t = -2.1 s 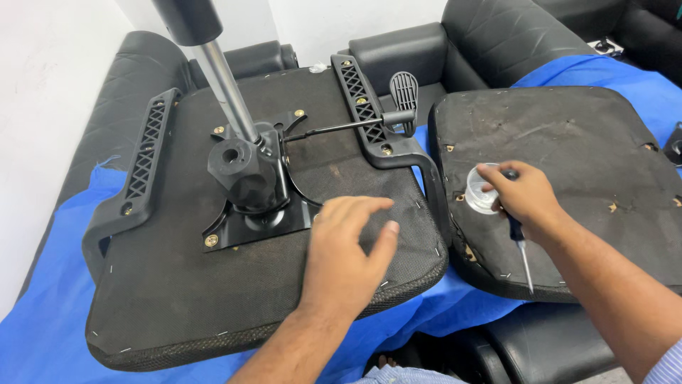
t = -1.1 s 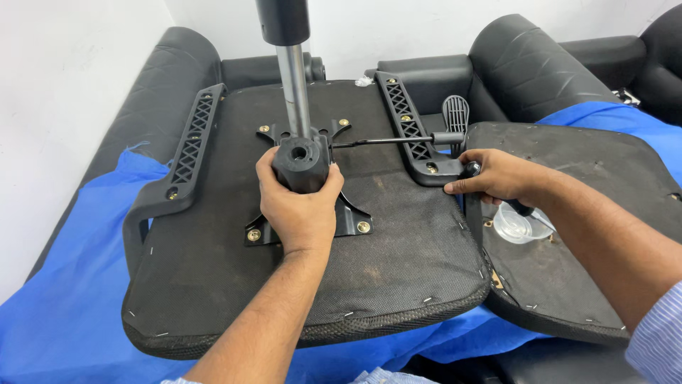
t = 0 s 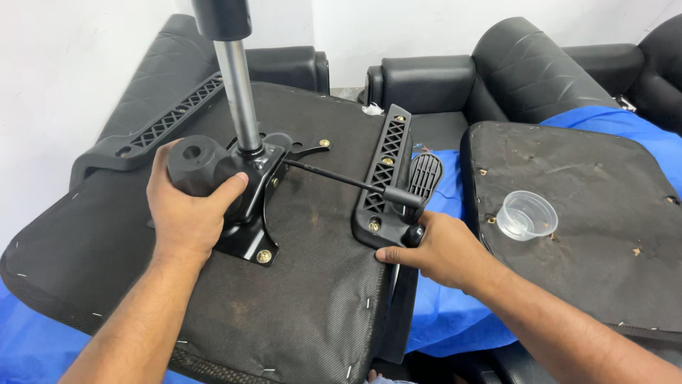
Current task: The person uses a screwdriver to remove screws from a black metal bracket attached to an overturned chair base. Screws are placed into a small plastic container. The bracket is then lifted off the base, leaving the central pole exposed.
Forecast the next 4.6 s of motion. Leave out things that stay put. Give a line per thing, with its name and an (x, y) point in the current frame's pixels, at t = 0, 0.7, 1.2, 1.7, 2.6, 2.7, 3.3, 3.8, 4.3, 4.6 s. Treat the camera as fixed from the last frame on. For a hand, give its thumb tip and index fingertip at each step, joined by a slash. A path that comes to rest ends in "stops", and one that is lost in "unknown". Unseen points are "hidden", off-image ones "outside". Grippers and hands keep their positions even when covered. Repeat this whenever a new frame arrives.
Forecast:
black-handled screwdriver: (413, 236) (488, 274) (452, 227) (436, 229) (436, 214) (437, 213) (453, 179) (486, 119) (474, 100) (469, 82)
overturned office chair seat with pole: (240, 224) (242, 225) (248, 218) (250, 217) (263, 203) (264, 197) (260, 204) stops
left hand: (244, 178)/(199, 147) (220, 169)/(183, 160) (221, 165)/(179, 156) (266, 182)/(200, 159) (415, 216)/(398, 143) (409, 214)/(405, 133) (410, 213)/(401, 141) stops
right hand: (375, 258)/(404, 237) (418, 225)/(419, 244) (413, 149)/(411, 190) (402, 152)/(390, 173) (406, 153)/(407, 176) (408, 153)/(406, 174) (469, 137)/(465, 139) (534, 70)/(530, 86) (493, 57)/(498, 68) (515, 36)/(486, 43)

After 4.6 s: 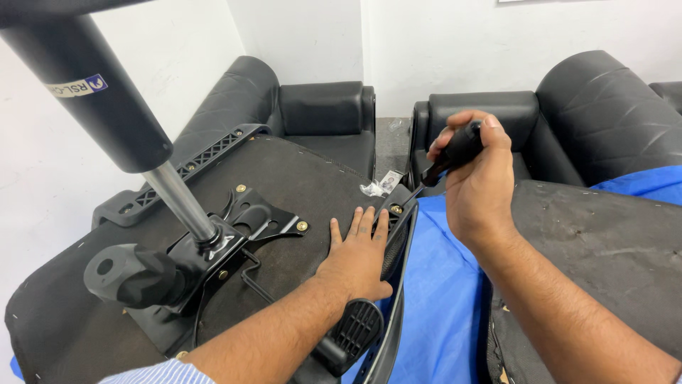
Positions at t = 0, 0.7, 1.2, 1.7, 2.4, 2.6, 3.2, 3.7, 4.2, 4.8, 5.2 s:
black-handled screwdriver: (438, 169) (433, 166) (424, 167) (405, 155) (412, 164) (414, 170) (421, 156) (420, 155) (412, 159) (427, 146) (403, 158)
right hand: (490, 121)/(457, 126) (480, 121)/(449, 126) (450, 113)/(438, 123) (425, 105)/(398, 128) (416, 115)/(405, 149) (440, 113)/(422, 139) (447, 90)/(416, 112) (444, 81)/(429, 114) (445, 102)/(419, 130) (453, 75)/(423, 104) (420, 93)/(407, 122)

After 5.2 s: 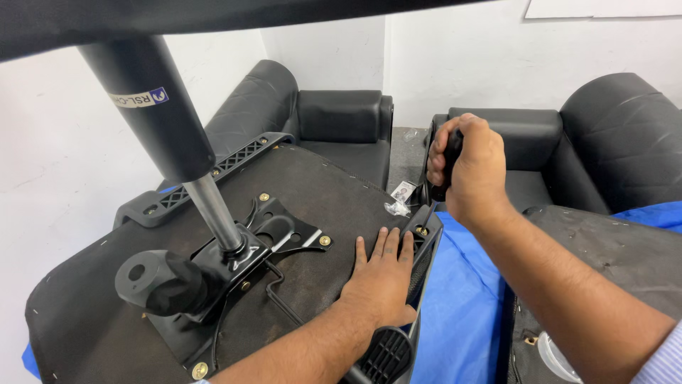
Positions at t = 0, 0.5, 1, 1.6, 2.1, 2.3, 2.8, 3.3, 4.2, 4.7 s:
black-handled screwdriver: (441, 183) (456, 181) (451, 177) (450, 182) (449, 183) (444, 185) (457, 184) (445, 186) stops
right hand: (465, 120)/(448, 147) (493, 117)/(459, 145) (467, 107)/(457, 137) (477, 122)/(444, 146) (465, 116)/(451, 142) (467, 120)/(451, 142) (484, 114)/(453, 142) (461, 127)/(446, 157) (473, 112)/(459, 138) (467, 122)/(438, 143)

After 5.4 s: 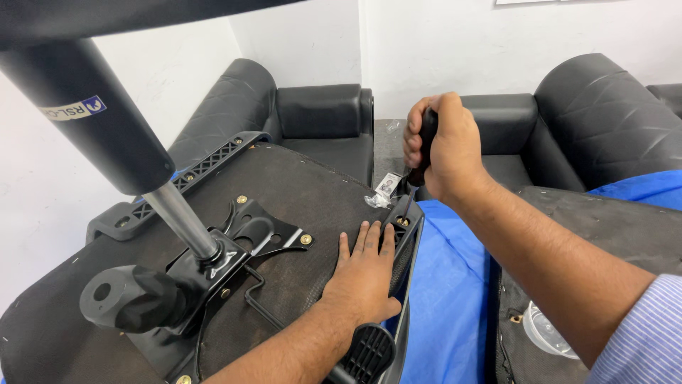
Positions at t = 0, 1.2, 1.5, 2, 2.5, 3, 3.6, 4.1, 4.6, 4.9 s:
right hand: (434, 102)/(420, 128) (443, 96)/(427, 121) (445, 95)/(421, 125) (416, 92)/(410, 127) (445, 97)/(425, 123) (439, 86)/(419, 118) (466, 84)/(437, 114) (435, 84)/(419, 120) (440, 97)/(418, 125) (437, 82)/(419, 112)

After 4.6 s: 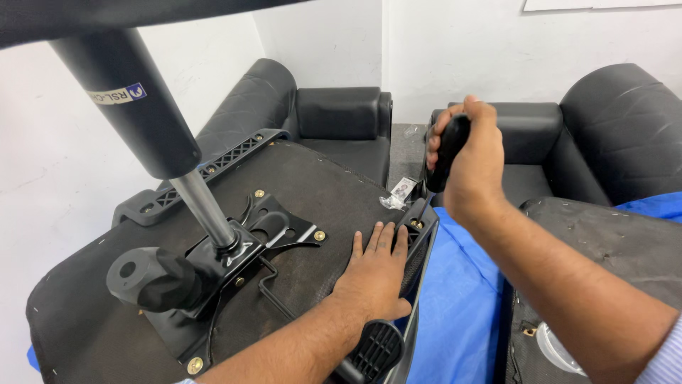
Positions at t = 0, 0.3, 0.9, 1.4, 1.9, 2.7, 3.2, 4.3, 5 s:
right hand: (466, 104)/(442, 130) (464, 89)/(443, 118) (476, 103)/(452, 127) (454, 96)/(444, 133) (480, 88)/(448, 117) (459, 110)/(436, 132) (456, 94)/(442, 123) (474, 99)/(456, 126) (459, 99)/(444, 133)

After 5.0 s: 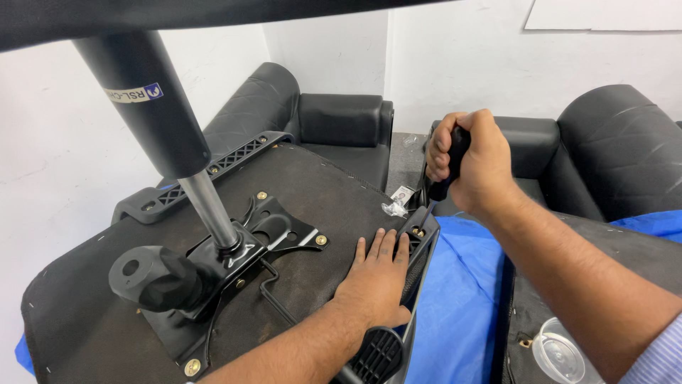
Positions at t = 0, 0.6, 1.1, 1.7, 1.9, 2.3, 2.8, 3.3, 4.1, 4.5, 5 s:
black-handled screwdriver: (442, 183) (440, 183) (448, 178) (460, 180) (450, 185) (449, 182) (444, 180) (442, 178) (451, 182) (443, 185) (437, 193)
right hand: (468, 111)/(452, 143) (456, 119)/(421, 140) (478, 110)/(459, 131) (493, 103)/(477, 133) (485, 116)/(463, 140) (470, 118)/(439, 133) (470, 109)/(453, 134) (454, 108)/(429, 136) (470, 116)/(436, 137) (472, 124)/(452, 148) (436, 139)/(413, 169)

